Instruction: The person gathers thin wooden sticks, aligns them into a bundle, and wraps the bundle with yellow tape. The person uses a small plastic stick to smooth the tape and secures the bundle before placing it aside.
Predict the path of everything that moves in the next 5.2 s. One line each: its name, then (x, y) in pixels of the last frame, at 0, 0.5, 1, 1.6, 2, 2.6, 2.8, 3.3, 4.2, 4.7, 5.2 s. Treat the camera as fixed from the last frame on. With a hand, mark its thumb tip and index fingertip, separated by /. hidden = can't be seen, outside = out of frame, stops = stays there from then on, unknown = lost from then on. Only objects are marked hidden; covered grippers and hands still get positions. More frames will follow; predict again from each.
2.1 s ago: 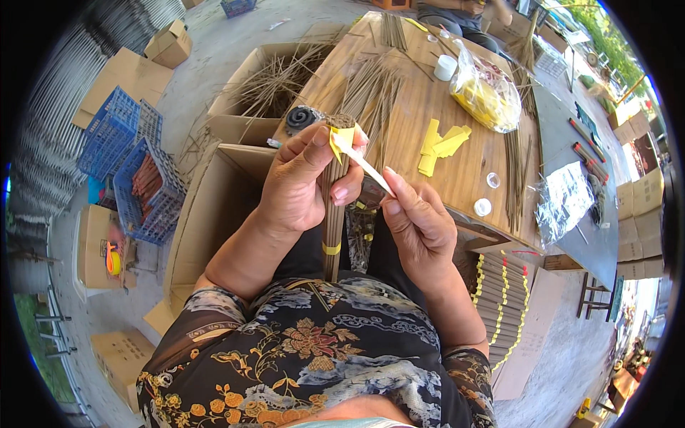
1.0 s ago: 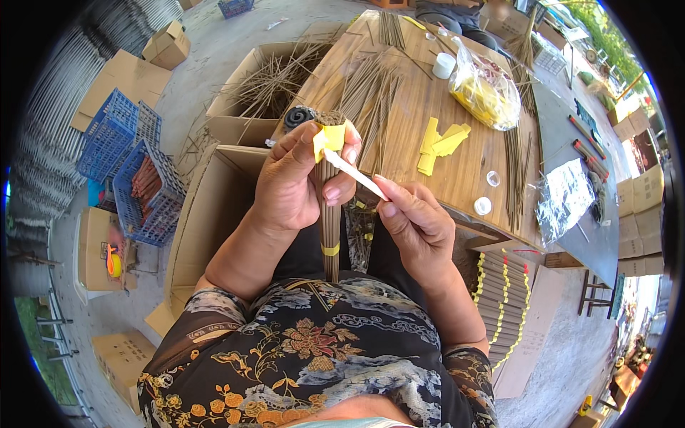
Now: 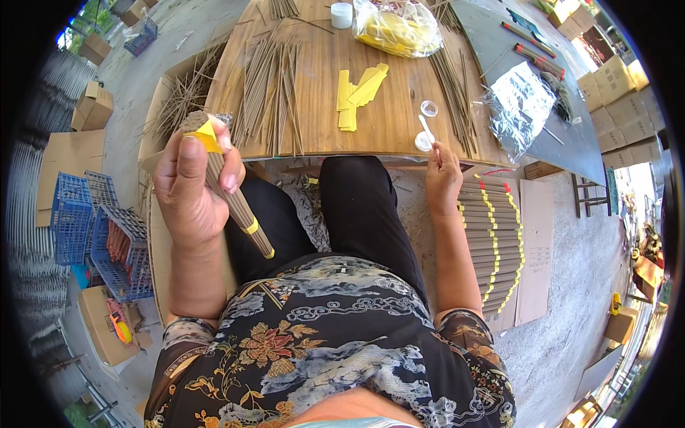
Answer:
stick bundle with yellow tape bands: (231, 193) (247, 205) (241, 241) (240, 244) (238, 248) (199, 204) (200, 197) (316, 132) (469, 301) hidden hidden
left hand: (179, 143)/(215, 126) (238, 150)/(266, 136) (224, 193)/(269, 179) (211, 190)/(278, 182) (206, 192)/(269, 166) (81, 135)/(118, 99) (70, 127)/(107, 83) (170, 116)/(221, 52) (274, 109)/(275, 106) (164, 188)/(167, 190) (213, 274)/(215, 274)
right hand: (435, 152)/(437, 145) (404, 144)/(421, 125) (249, 209)/(235, 163) (260, 205)/(239, 170) (253, 200)/(225, 158) (253, 241)/(237, 185) (259, 238)/(253, 226) (354, 242)/(343, 210) (472, 283)/(473, 291) (478, 281)/(475, 286) (435, 197)/(438, 185)

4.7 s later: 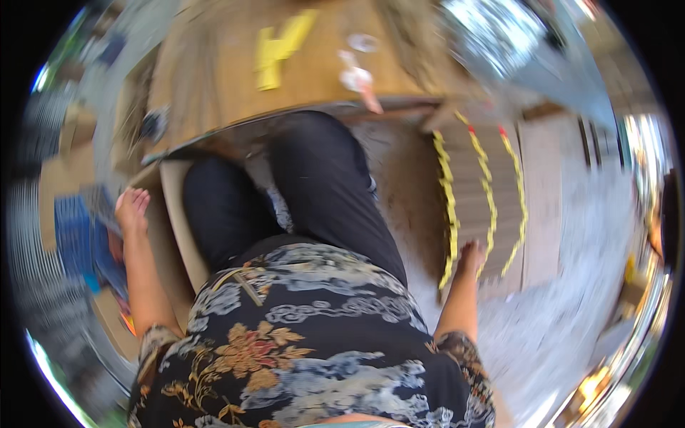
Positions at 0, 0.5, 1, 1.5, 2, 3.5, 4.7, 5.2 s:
bunch of loose thin wooden sticks: hidden hidden hidden hidden hidden (209, 244) (156, 268) (123, 277)
left hand: (128, 189)/(132, 189) (203, 256)/(205, 256) (220, 257)/(221, 258) (229, 257)/(229, 260) (223, 242)/(216, 244) (211, 249)/(207, 246) (160, 259)/(158, 255) (130, 276)/(126, 263)
right hand: (475, 239)/(472, 245) (388, 144)/(395, 130) (356, 113)/(384, 80) (332, 114)/(341, 93) (304, 113)/(310, 100) (303, 116)/(308, 108) (213, 81)/(215, 73) (136, 215)/(125, 189)

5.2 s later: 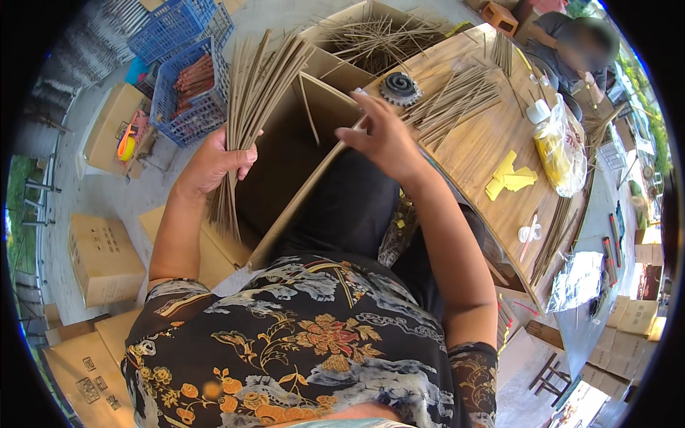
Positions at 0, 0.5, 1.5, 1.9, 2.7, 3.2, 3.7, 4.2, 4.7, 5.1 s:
bunch of loose thin wooden sticks: (240, 139) (239, 134) (421, 182) (457, 185) (462, 197) (460, 189) (453, 186) (502, 106) (516, 98) (511, 90)
left hand: (255, 154)/(258, 133) (251, 115)/(269, 105) (460, 153)/(460, 159) (480, 178)/(483, 174) (479, 195)/(484, 193) (479, 181)/(485, 184) (473, 177)/(481, 174) (518, 137)/(520, 125) (541, 115)/(539, 85) (541, 104)/(533, 81)
right hand: (344, 133)/(355, 99) (307, 93)/(309, 98) (474, 116)/(475, 121) (487, 170)/(486, 155) (482, 191)/(487, 176) (488, 173)/(490, 175) (564, 66)/(569, 57) (461, 164)/(489, 142) (479, 121)/(496, 117) (471, 129)/(479, 127)

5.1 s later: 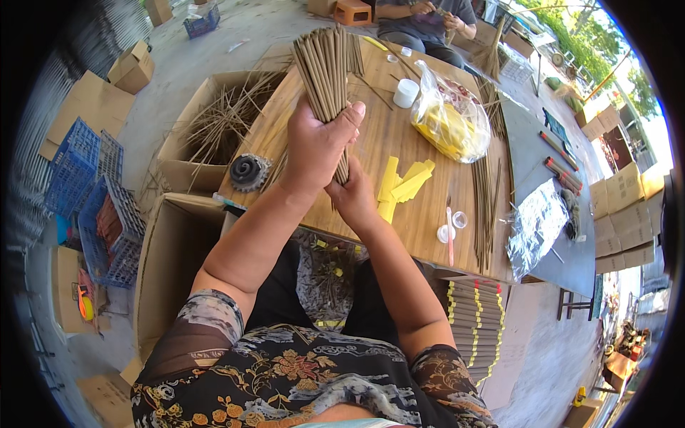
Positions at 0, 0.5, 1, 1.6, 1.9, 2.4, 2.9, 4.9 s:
bunch of loose thin wooden sticks: (333, 112) (326, 189) (329, 199) (327, 202) (332, 200) (335, 203) (349, 208) (348, 222)
left hand: (363, 111)/(346, 87) (340, 151)/(340, 144) (320, 181)/(345, 152) (326, 177)/(343, 149) (343, 171)/(349, 163) (353, 185)/(351, 185) (372, 205)/(367, 204) (374, 210)/(374, 207)
right hand: (320, 177)/(330, 167) (317, 241)/(318, 240) (331, 238)/(318, 235) (329, 248)/(320, 243) (326, 250)/(324, 249) (333, 248)/(330, 246) (353, 140)/(361, 140) unknown

